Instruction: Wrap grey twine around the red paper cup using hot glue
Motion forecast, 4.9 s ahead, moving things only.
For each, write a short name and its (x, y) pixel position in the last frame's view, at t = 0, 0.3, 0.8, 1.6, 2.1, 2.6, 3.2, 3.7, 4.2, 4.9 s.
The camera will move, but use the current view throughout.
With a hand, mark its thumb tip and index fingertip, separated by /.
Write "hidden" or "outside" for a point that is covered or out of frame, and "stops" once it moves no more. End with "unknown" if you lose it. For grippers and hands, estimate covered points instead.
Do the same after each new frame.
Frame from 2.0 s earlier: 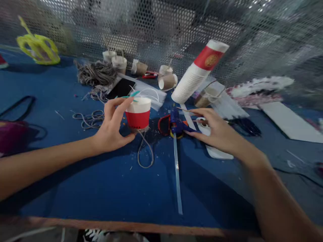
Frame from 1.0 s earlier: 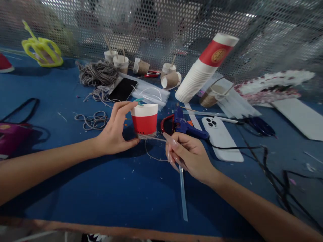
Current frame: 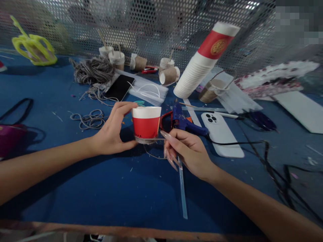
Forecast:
red and white paper cup: (146, 124) (147, 125) (147, 126) (147, 128) (147, 130) (146, 133) (145, 136) (143, 134) (145, 132) (146, 131)
grey twine strand: (157, 140) (157, 141) (157, 143) (155, 147) (155, 150) (153, 154) (148, 155) (147, 152) stops
left hand: (137, 139)/(139, 106) (138, 140)/(141, 106) (139, 142)/(140, 108) (138, 145)/(140, 108) (139, 148)/(141, 111) (136, 151)/(141, 114) (137, 151)/(144, 116) (140, 151)/(142, 117) (138, 147)/(140, 109) (139, 145)/(141, 111)
right hand: (166, 134)/(169, 148) (165, 137)/(168, 150) (165, 137)/(168, 149) (164, 142)/(167, 151) (164, 144)/(168, 154) (161, 146)/(163, 155) (155, 151)/(156, 155) (155, 149)/(155, 153) (157, 148)/(158, 153) (154, 160)/(158, 162)

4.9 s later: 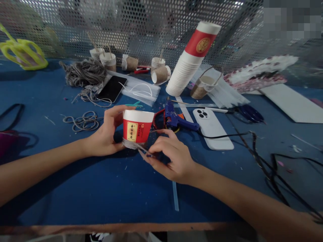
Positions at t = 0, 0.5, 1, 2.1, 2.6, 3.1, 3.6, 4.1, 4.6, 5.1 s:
red and white paper cup: (137, 128) (135, 124) (131, 120) (129, 115) (131, 117) stops
blue hot glue gun: (173, 118) (173, 118) (173, 118) (195, 125) (180, 137) (178, 138) (175, 139) (176, 138) (178, 138) (179, 137)
left hand: (132, 143)/(130, 110) (132, 139)/(129, 110) (132, 138)/(124, 108) (129, 133)/(123, 101) (130, 134)/(127, 103) (131, 135)/(130, 105) (131, 135)/(130, 104) (131, 135)/(130, 104) (130, 135)/(128, 103) (130, 135)/(126, 103)
right hand: (145, 156)/(150, 158) (139, 174)/(139, 160) (172, 133)/(169, 109) (171, 132)/(177, 139) (160, 143)/(168, 155) unknown

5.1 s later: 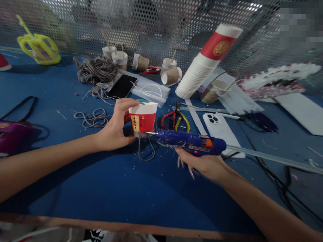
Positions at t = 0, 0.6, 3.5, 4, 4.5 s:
blue hot glue gun: (193, 143) (193, 143) (200, 140) stops
left hand: (139, 136)/(140, 104) (138, 135)/(138, 104) (137, 138)/(132, 101) stops
right hand: (173, 148)/(185, 163) (173, 149)/(183, 161) (177, 148)/(194, 161) (180, 148)/(193, 161) (181, 148)/(197, 163)

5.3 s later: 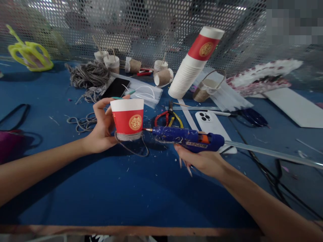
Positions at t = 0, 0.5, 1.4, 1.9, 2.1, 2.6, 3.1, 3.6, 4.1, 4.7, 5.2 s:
red and white paper cup: (128, 118) (129, 118) (129, 118) (128, 117) (127, 112) (130, 115) (128, 113) (136, 120) stops
blue hot glue gun: (190, 138) (190, 138) (190, 137) (186, 127) (185, 123) (170, 118) stops
grey twine strand: (133, 147) (133, 146) (133, 146) (133, 146) (135, 144) (137, 144) (136, 139) (141, 136) stops
left hand: (129, 139)/(117, 103) (130, 140)/(118, 102) (129, 139)/(118, 102) (131, 139)/(118, 102) (131, 131)/(118, 99) (125, 128)/(129, 100) (124, 126)/(121, 97) (130, 133)/(127, 101) (128, 138)/(130, 107) (132, 137)/(128, 108) (131, 136)/(129, 105)

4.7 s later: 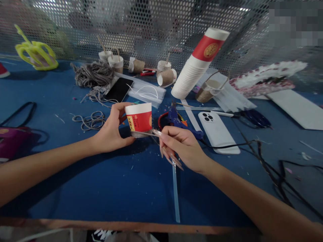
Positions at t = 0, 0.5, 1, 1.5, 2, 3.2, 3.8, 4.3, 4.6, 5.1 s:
grey twine strand: (146, 134) (147, 134) (148, 135) (149, 136) (150, 137) (151, 139) (148, 136) (145, 136) stops
left hand: (136, 136)/(133, 108) (135, 135)/(135, 105) (135, 138)/(135, 106) (135, 138)/(134, 106) (136, 140)/(133, 108) (134, 146)/(133, 108) (133, 137)/(131, 99) (134, 137)/(135, 101) (134, 137)/(135, 102) (134, 137)/(137, 104)
right hand: (158, 132)/(164, 147) (158, 133)/(164, 148) (160, 128)/(166, 143) (160, 129)/(166, 144) (159, 130)/(166, 145) (160, 132)/(164, 146) (164, 136)/(163, 125) (158, 140)/(150, 133) stops

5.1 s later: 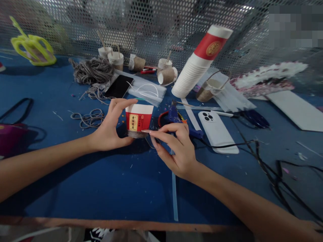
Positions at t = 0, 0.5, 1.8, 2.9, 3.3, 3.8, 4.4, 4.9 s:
red and white paper cup: (139, 120) (139, 121) (142, 120) (141, 118) (141, 116) (143, 118) (146, 132) (145, 132)
grey twine strand: (144, 135) (144, 136) (146, 135) (148, 134) (149, 132) (148, 136) (147, 149) (145, 148)
left hand: (134, 135)/(137, 102) (134, 136)/(139, 102) (135, 136)/(137, 107) (136, 137)/(134, 105) (135, 136)/(132, 105) (136, 141)/(137, 107) (139, 146)/(142, 110) (140, 144)/(142, 113)
right hand: (157, 140)/(149, 133) (156, 140)/(148, 133) (157, 140)/(152, 134) (164, 140)/(158, 132) (168, 137)/(161, 128) (160, 143)/(175, 111) (150, 150)/(169, 105) (152, 151)/(167, 106)

